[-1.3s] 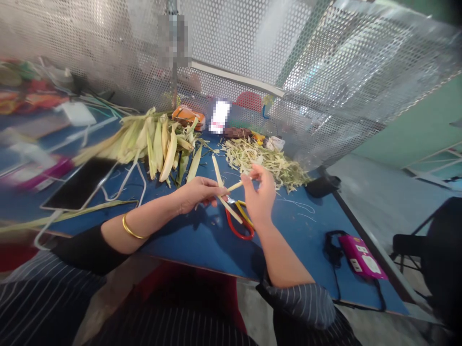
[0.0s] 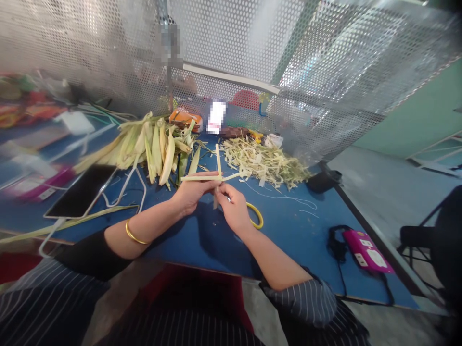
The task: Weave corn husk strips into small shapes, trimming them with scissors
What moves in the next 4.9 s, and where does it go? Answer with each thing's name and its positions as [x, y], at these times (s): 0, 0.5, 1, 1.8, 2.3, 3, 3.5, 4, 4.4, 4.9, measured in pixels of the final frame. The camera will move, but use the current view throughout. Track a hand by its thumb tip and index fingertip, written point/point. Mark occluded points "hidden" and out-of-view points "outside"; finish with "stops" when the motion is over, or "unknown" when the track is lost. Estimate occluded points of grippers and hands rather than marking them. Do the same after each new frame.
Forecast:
crossed pale corn husk strips: [219, 180] [218, 180] [218, 179] [223, 196] [225, 199] [219, 186] [221, 188] [225, 196] [219, 176] [219, 181]
left hand: [222, 183]/[221, 175] [221, 179]/[220, 178] [220, 176]/[221, 175] [230, 195]/[227, 201] [232, 205]/[230, 208] [224, 187]/[223, 185] [225, 185]/[225, 191] [231, 197]/[227, 203] [222, 179]/[226, 178] [223, 185]/[227, 183]
right hand: [218, 191]/[219, 200] [216, 198]/[219, 204] [226, 186]/[226, 192] [235, 180]/[238, 170] [227, 184]/[231, 194] [224, 193]/[227, 201] [234, 184]/[229, 191] [233, 181]/[232, 188] [228, 186]/[227, 189] [220, 189]/[219, 200]

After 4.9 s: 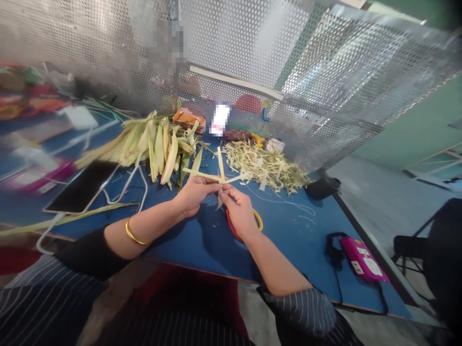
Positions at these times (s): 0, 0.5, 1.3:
left hand: [225, 187]/[229, 185] [221, 181]/[221, 179] [226, 187]/[225, 188]
right hand: [222, 191]/[221, 202] [229, 190]/[228, 194] [233, 186]/[229, 190]

